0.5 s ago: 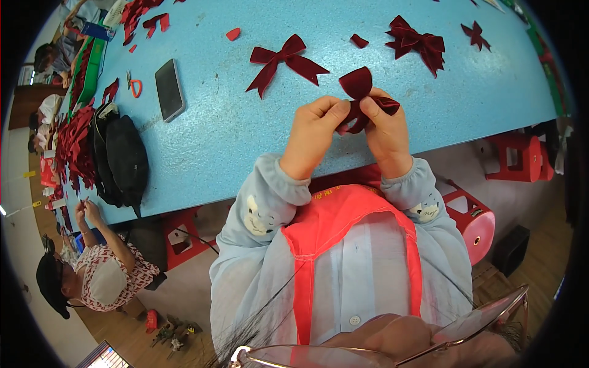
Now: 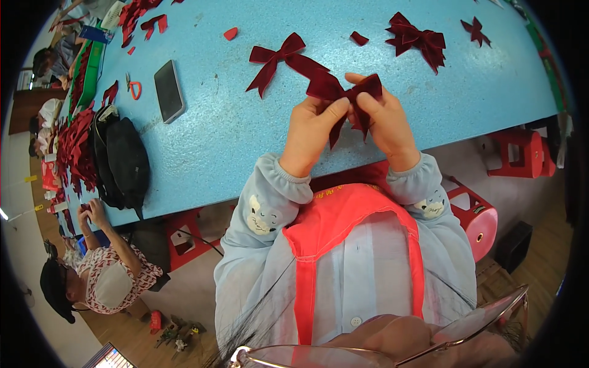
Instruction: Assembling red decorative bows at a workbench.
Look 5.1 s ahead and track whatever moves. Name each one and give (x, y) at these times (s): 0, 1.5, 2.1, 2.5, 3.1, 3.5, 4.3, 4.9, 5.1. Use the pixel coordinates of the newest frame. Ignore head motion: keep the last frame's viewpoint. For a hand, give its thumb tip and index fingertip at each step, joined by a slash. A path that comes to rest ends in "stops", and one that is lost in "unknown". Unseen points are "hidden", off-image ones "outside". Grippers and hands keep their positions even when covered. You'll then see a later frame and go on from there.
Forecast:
dark red velvet bow: (348, 96) (347, 105) (340, 98) (344, 112) (344, 109) (329, 108) (323, 116) stops
left hand: (345, 101)/(348, 101) (340, 110)/(347, 114) (345, 107)/(343, 103) (352, 124)/(350, 109) (346, 113)/(348, 110) (321, 114)/(321, 108) (315, 129)/(319, 122) (323, 118)/(321, 109) (323, 118)/(322, 111)
right hand: (362, 96)/(353, 89) (357, 98)/(350, 95) (359, 103)/(353, 95) (364, 100)/(358, 100) (360, 96)/(354, 94) (362, 98)/(358, 87) (345, 89)/(331, 80) (338, 97)/(333, 93) (337, 95)/(334, 92)

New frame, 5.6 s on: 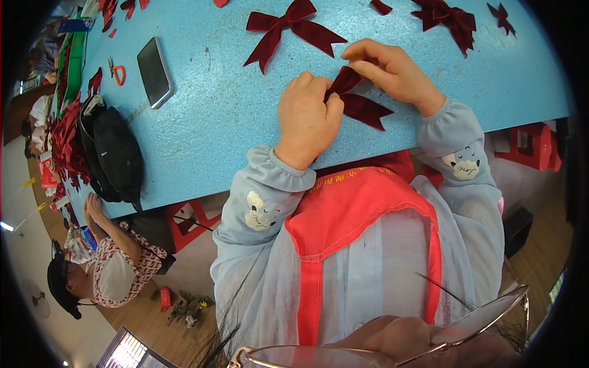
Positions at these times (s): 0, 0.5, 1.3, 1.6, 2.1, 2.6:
right hand: (359, 70)/(352, 63) (355, 83)/(343, 68) (350, 82)/(342, 70) (354, 80)/(350, 71) (354, 76)/(331, 65) (350, 81)/(332, 65)

